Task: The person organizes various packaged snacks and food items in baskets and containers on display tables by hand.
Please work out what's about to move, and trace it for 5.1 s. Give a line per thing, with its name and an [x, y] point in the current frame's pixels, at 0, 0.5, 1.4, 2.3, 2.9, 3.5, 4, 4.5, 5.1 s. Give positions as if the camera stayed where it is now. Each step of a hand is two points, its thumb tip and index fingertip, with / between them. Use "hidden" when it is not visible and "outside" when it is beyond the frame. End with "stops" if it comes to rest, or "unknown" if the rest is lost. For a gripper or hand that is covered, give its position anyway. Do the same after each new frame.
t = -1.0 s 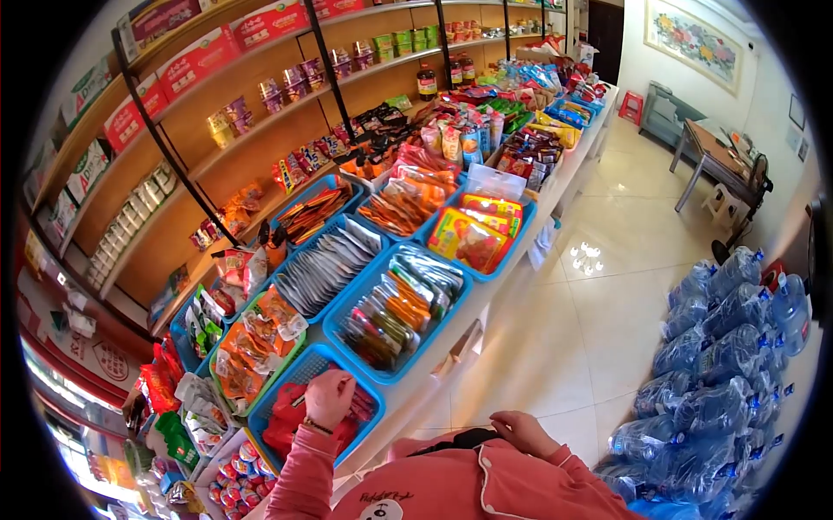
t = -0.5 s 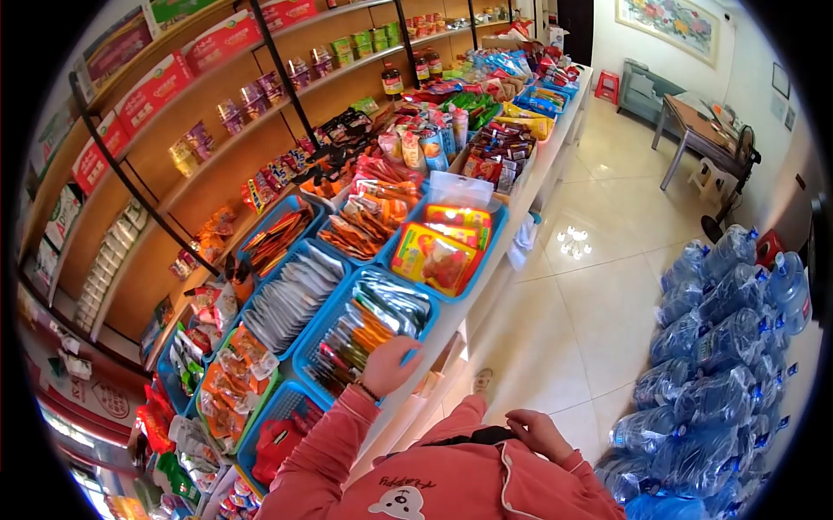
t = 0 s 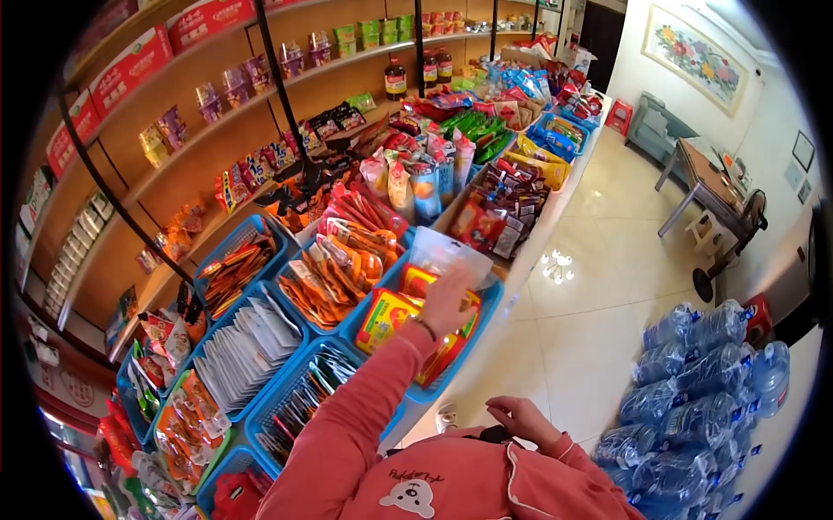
yellow and red snack packets: [411, 321] [412, 329] [398, 333] [391, 337] [391, 336] [408, 322] [405, 328] [411, 335] [413, 335]
translucent white pouch with orange-brown food: [450, 259] [450, 259] [444, 267] [431, 287] [428, 288] [441, 278] [438, 273] [442, 278] [442, 278]
left hand: [474, 308]/[472, 278] [462, 333]/[447, 326] [470, 327]/[470, 316] [424, 341]/[428, 334] [428, 340]/[430, 335] [449, 306]/[436, 284] [442, 327]/[415, 303] [421, 324]/[400, 303] [359, 258]/[339, 245]
right hand: [491, 411]/[488, 405] [494, 318]/[490, 317] [466, 284]/[466, 293] [459, 300]/[470, 304] [454, 282]/[459, 293] [475, 288]/[472, 300] [463, 295]/[459, 283] [479, 301]/[476, 281] [482, 310]/[479, 288]

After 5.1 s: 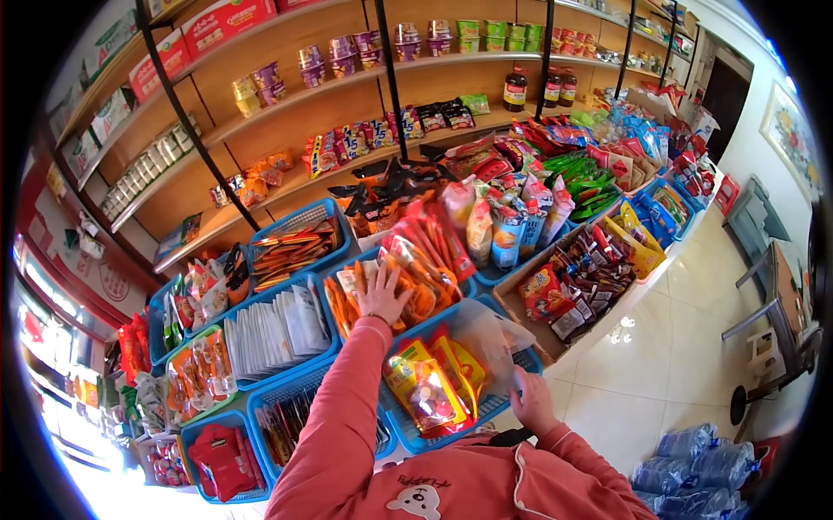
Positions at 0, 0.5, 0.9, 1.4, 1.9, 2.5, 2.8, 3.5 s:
left hand: [412, 289]/[398, 268] [447, 252]/[437, 226] [442, 256]/[425, 232] [393, 294]/[366, 277] [391, 282]/[361, 270] [386, 325]/[361, 306] [354, 317]/[337, 303] [444, 351]/[455, 345]
right hand: [510, 391]/[517, 369] [511, 392]/[515, 371] [511, 392]/[513, 371] [513, 391]/[513, 370] [513, 389]/[512, 369] [501, 393]/[503, 372] [500, 394]/[500, 374] [536, 399]/[540, 398]

